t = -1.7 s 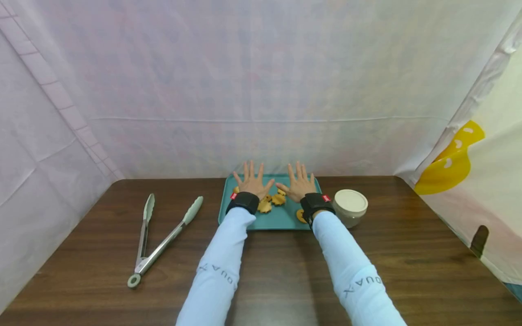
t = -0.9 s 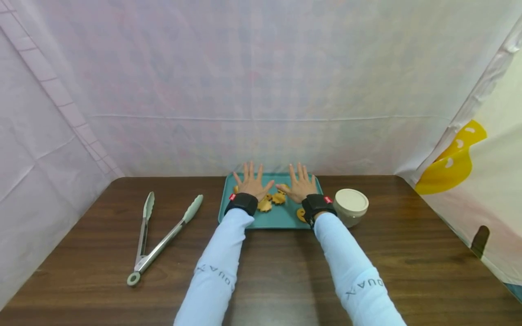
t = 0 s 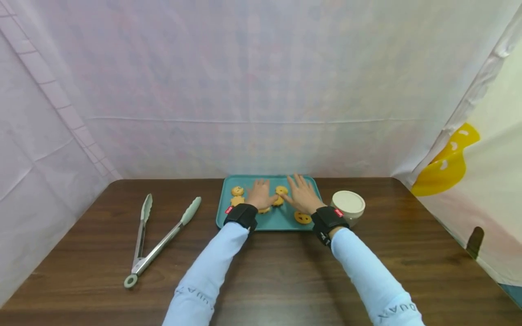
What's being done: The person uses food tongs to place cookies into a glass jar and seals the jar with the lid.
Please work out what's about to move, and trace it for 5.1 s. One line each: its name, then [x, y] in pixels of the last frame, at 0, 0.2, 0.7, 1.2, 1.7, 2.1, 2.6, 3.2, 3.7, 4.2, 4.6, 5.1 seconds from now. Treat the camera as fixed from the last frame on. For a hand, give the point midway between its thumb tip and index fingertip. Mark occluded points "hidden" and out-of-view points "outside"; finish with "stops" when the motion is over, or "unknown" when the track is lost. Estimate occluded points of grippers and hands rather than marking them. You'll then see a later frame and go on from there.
clear glass jar: [349, 216] [349, 216] [349, 216] [349, 216] [349, 216] [345, 215] [346, 215] [344, 220] [326, 228] [302, 245] [283, 252] [274, 255]
white round jar lid: [348, 202] [348, 202] [348, 202] [348, 202] [348, 202] [347, 201] [347, 202] [346, 206] [328, 215] [304, 232] [285, 240] [274, 242]
left hand: [271, 186] [272, 188] [282, 194] [301, 198] [326, 204] [336, 206] [336, 210] [338, 213] [325, 221] [302, 237] [284, 244] [273, 245]
right hand: [282, 186] [285, 189] [297, 194] [319, 195] [337, 198] [347, 201] [345, 204] [343, 206] [325, 215] [300, 233] [280, 241] [270, 242]

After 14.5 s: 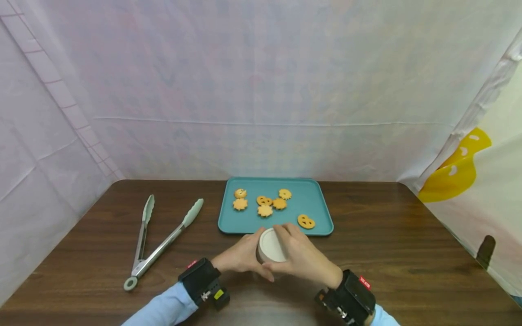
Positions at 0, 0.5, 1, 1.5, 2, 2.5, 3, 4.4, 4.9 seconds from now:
clear glass jar: [275, 258] [275, 259] [275, 258] [277, 256] [276, 256] [277, 257] [277, 257] [285, 256] [285, 256]
white round jar lid: [276, 245] [276, 246] [284, 238] [327, 235] [354, 247] stops
left hand: [274, 253] [274, 252] [274, 254] [275, 257] [274, 255] [273, 255] [272, 255] [277, 255] [231, 228]
right hand: [266, 244] [266, 245] [275, 234] [316, 232] [342, 242] [340, 246] [337, 243] [282, 255] [282, 256]

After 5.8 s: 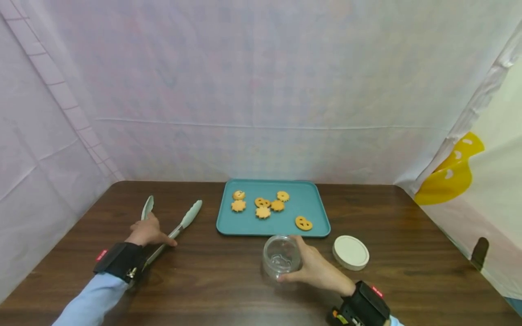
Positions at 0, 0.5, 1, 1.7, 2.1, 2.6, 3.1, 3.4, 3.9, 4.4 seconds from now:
metal tongs with pale green tips: [153, 241] [153, 238] [168, 217] [214, 219] [227, 222] [225, 219] stops
left hand: [162, 232] [157, 236] [172, 213] [217, 219] [227, 222] [226, 220] [227, 222] [227, 222] [223, 220] [221, 221]

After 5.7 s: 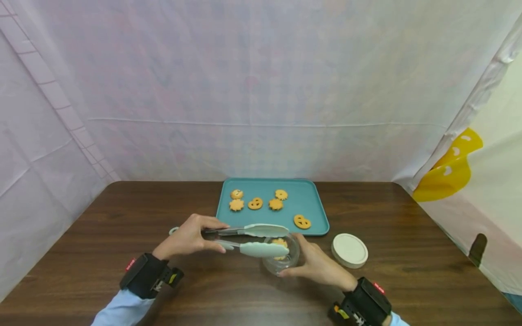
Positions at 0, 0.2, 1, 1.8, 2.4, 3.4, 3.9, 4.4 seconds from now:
metal tongs with pale green tips: [229, 238] [229, 238] [212, 221] [197, 217] [197, 217] [195, 216] [194, 216] [204, 217]
flower-shaped cookie: [279, 243] [277, 255] stops
flower-shaped cookie: [237, 205] [237, 205] [237, 205] [237, 205] [237, 205] [235, 203] [236, 199] [252, 204]
left hand: [227, 238] [226, 239] [213, 222] [199, 216] [199, 217] [196, 216] [195, 216] [203, 218]

